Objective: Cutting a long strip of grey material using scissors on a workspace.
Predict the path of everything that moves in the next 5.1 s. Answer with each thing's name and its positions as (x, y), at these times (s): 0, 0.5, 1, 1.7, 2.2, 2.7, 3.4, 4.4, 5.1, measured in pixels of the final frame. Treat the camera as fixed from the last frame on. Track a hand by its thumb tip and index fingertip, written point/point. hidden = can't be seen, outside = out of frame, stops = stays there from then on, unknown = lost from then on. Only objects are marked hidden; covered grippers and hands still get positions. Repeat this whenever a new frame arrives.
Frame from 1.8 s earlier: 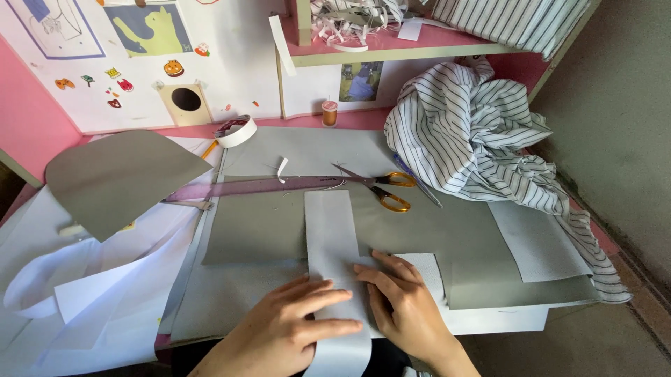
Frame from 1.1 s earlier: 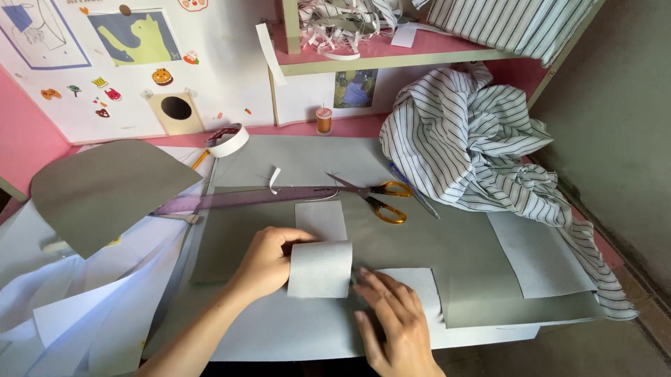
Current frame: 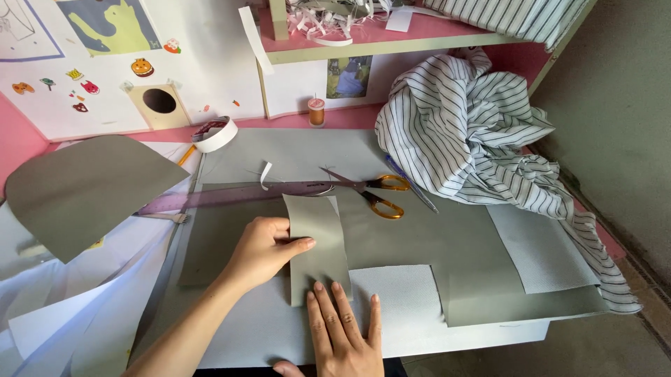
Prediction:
left hand: (312, 244)/(316, 240) (310, 245)/(315, 237) (310, 244)/(315, 234) (310, 217)/(307, 209) (310, 209)/(309, 196) (308, 209)/(310, 194) (335, 247)/(343, 213) (232, 116)/(259, 118) (303, 293)/(318, 292)
right hand: (269, 361)/(311, 293) (265, 361)/(305, 297) outside/(293, 300) (255, 375)/(299, 300) (299, 303)/(300, 295) stops

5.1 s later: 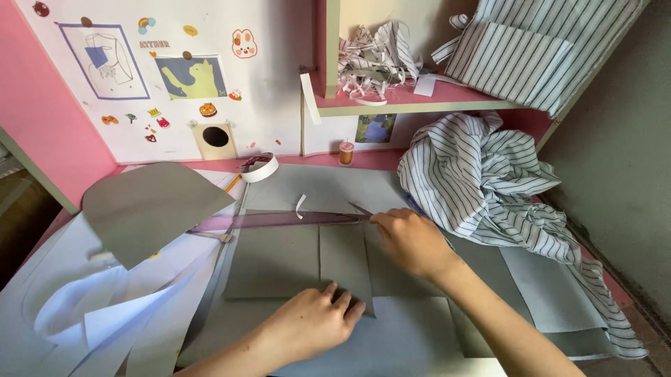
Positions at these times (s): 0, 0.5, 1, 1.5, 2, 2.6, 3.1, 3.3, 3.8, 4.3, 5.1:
long grey material strip: (345, 269) (359, 267) (368, 269) (333, 230) (345, 225) (346, 224) (343, 237) (348, 247) stops
left hand: (331, 312)/(345, 312) (353, 258)/(342, 267) (330, 224)/(311, 244) (325, 195)/(322, 184) (351, 248)/(350, 243) (350, 259)/(351, 253) (340, 282)/(330, 287) (320, 232)/(317, 243) (348, 270)/(367, 253) (352, 310)/(376, 302) (352, 314)/(376, 297)
right hand: (378, 233)/(368, 222) (355, 256)/(358, 260) (369, 204)/(395, 227) (339, 198)/(331, 202) (355, 192)/(350, 198) (356, 191)/(356, 200) (345, 205)/(342, 202) (353, 199)/(354, 178) (356, 217)/(341, 210) (358, 217)/(341, 210) (358, 214)/(348, 193)

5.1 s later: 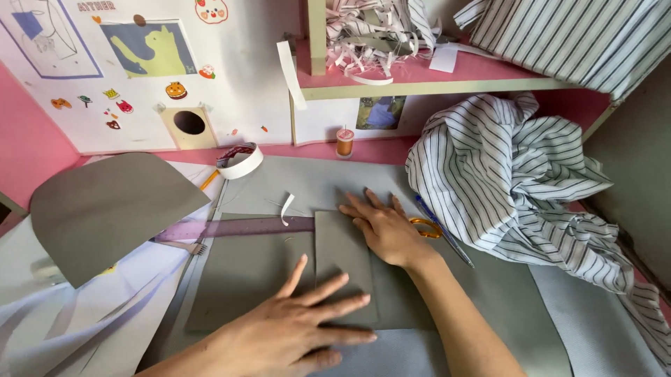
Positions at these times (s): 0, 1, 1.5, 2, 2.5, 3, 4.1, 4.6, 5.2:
long grey material strip: (344, 267) (331, 258) (259, 204) (218, 187) (272, 217) (255, 228) (258, 211) (196, 180) (201, 184)
orange-handled scissors: (419, 228) (419, 228) (386, 230) (390, 219) (333, 207) (325, 216) (326, 215) (313, 236) (308, 236)
left hand: (340, 360)/(373, 335) (350, 245)/(344, 220) (278, 197)/(272, 188) (254, 201)/(240, 189) (280, 216)/(277, 203) (220, 176)/(222, 167) (270, 210)/(266, 193) (242, 197)/(229, 192) (249, 203)/(237, 199)
right hand: (356, 219)/(345, 193) (355, 199)/(351, 202) (400, 255)/(399, 219) (403, 237)/(411, 227) (297, 237)/(312, 215) (294, 259)/(311, 238) (304, 238)/(308, 226) (303, 254)/(296, 247) (296, 258)/(292, 247)

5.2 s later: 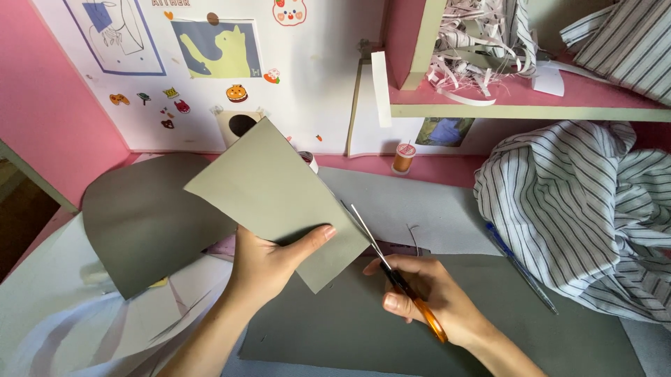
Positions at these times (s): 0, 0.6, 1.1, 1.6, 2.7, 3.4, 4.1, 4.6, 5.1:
left hand: (330, 229)/(318, 224) (329, 227)/(316, 220) (329, 228)/(316, 219) (324, 225)/(312, 217) (328, 229)/(316, 219) (327, 228)/(312, 220) (326, 227)/(310, 209) stops
right hand: (381, 298)/(365, 278) (384, 298)/(365, 278) (380, 300)/(366, 279) (370, 299)/(368, 285) (386, 305)/(375, 294) stops

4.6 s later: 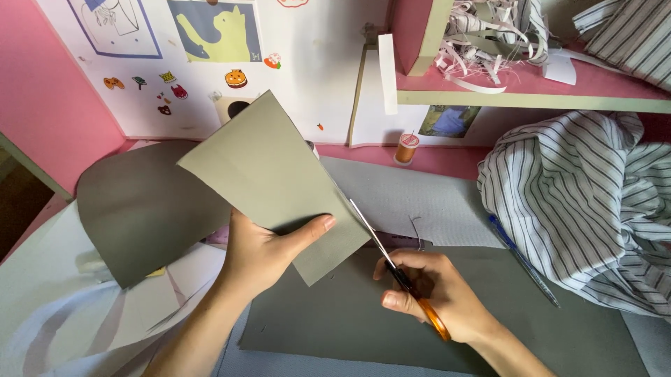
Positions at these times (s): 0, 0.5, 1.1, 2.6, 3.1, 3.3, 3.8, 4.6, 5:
long grey material strip: (277, 185) (272, 184) (270, 183) (291, 196) (306, 205) (306, 205) (302, 204) (318, 216) (317, 216)
left hand: (329, 218)/(311, 200) (327, 215)/(309, 199) (326, 216)/(309, 203) (341, 228)/(329, 220) (350, 238)/(341, 225) (349, 237)/(338, 220) (347, 236)/(337, 227) (355, 235)/(342, 235) (355, 235)/(342, 236)
right hand: (379, 297)/(377, 286) (372, 295)/(381, 290) (377, 297)/(383, 292) (379, 296)/(386, 294) (372, 290)/(379, 286) (371, 289)/(375, 285) (369, 289)/(375, 287) (368, 286)/(366, 280) (369, 288)/(365, 279)

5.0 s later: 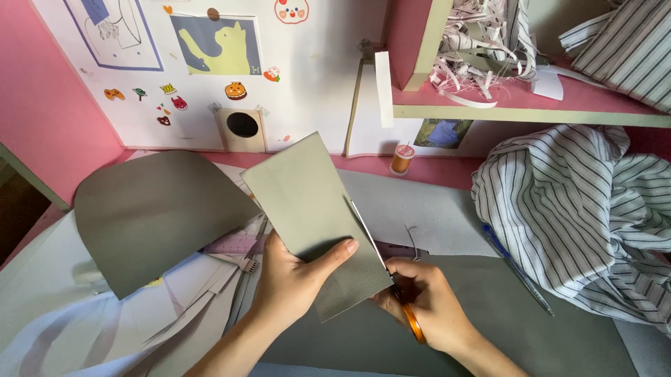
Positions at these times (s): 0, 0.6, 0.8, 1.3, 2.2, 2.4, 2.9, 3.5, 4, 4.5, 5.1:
long grey material strip: (317, 225) (315, 225) (311, 233) (322, 239) (319, 239) (319, 240) (331, 250) (330, 250) (325, 243) (336, 253) (344, 262)
left hand: (354, 244)/(341, 245) (341, 234)/(314, 213) (335, 223)/(320, 215) (343, 232)/(333, 235) (341, 230)/(327, 223) (341, 230)/(326, 221) (353, 240)/(339, 239) (353, 240)/(340, 239) (335, 228)/(322, 217) (344, 234)/(335, 228) (351, 239)/(342, 233)
right hand: (367, 296)/(363, 287) (366, 295)/(362, 292) (363, 298)/(362, 298) (364, 302)/(368, 297) (365, 299)/(362, 292) (365, 300)/(365, 297) (379, 308)/(366, 296) (371, 303)/(362, 293) (367, 290)/(357, 285) (383, 304)/(363, 291) (363, 299)/(362, 284)

